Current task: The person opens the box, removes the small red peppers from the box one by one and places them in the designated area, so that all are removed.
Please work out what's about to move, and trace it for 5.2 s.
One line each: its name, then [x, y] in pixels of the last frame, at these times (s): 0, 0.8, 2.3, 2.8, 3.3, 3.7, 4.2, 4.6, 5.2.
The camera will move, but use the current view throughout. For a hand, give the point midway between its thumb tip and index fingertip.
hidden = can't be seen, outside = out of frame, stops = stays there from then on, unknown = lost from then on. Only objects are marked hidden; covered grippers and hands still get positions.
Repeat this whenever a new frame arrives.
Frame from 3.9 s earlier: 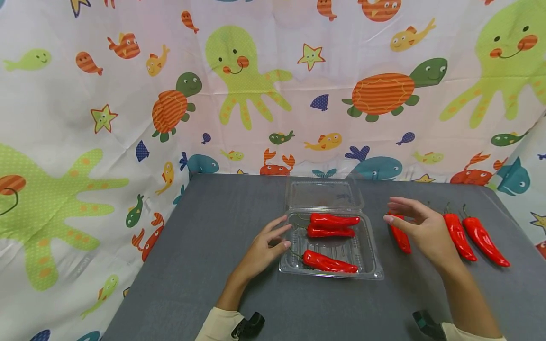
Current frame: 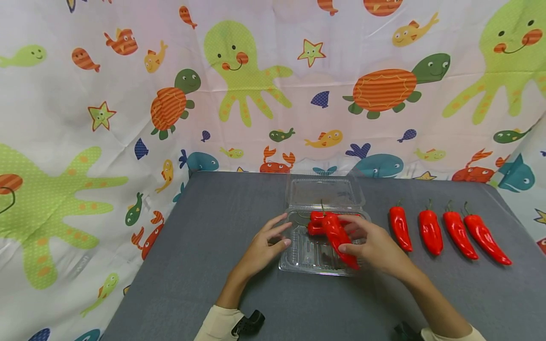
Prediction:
small red pepper: [340, 240] [369, 246] [417, 278] [417, 288] [416, 291] [415, 292] stops
right hand: [339, 231] [367, 232] [415, 263] [415, 274] [412, 277] [413, 278] [417, 275] [420, 258] [411, 240]

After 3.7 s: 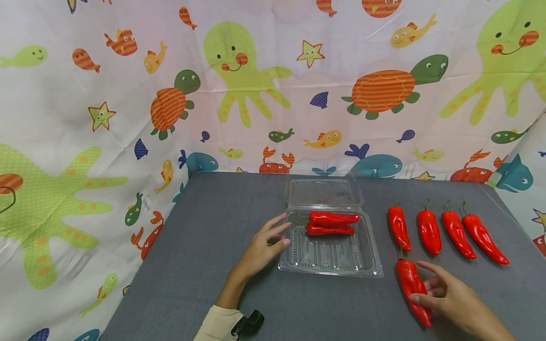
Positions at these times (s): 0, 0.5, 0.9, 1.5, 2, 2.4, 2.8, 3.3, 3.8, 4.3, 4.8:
right hand: [412, 278] [415, 275] [419, 258] [410, 240] [384, 231] [364, 225] [346, 219] [334, 218] stops

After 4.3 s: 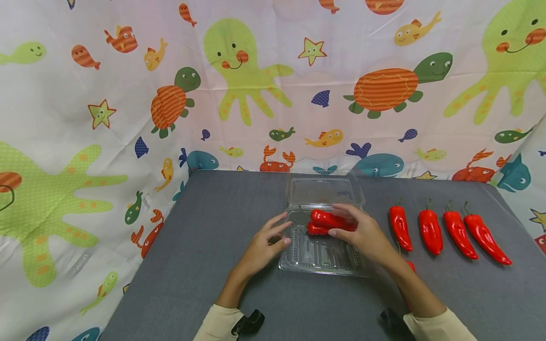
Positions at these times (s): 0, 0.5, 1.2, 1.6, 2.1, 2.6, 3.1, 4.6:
small red pepper: [333, 220] [334, 220] [337, 218] [338, 215] [352, 216] [372, 227] [399, 235] [449, 289]
right hand: [332, 218] [335, 217] [337, 216] [339, 213] [353, 210] [373, 216] [401, 224] [448, 277]

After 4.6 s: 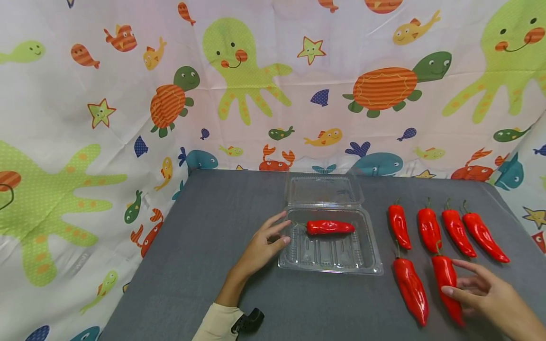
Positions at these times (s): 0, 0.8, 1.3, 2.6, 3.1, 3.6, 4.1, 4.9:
right hand: [447, 275] [446, 282] [446, 282] [428, 238] [394, 226] [359, 222] [339, 223] [326, 225]

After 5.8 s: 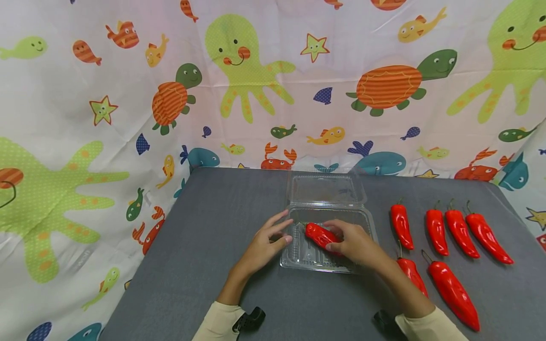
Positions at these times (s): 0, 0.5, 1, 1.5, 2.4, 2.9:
small red pepper: [325, 239] [327, 235] [344, 232] [368, 236] [427, 249] [459, 264]
right hand: [326, 235] [328, 234] [343, 228] [367, 229] [428, 239] [461, 256]

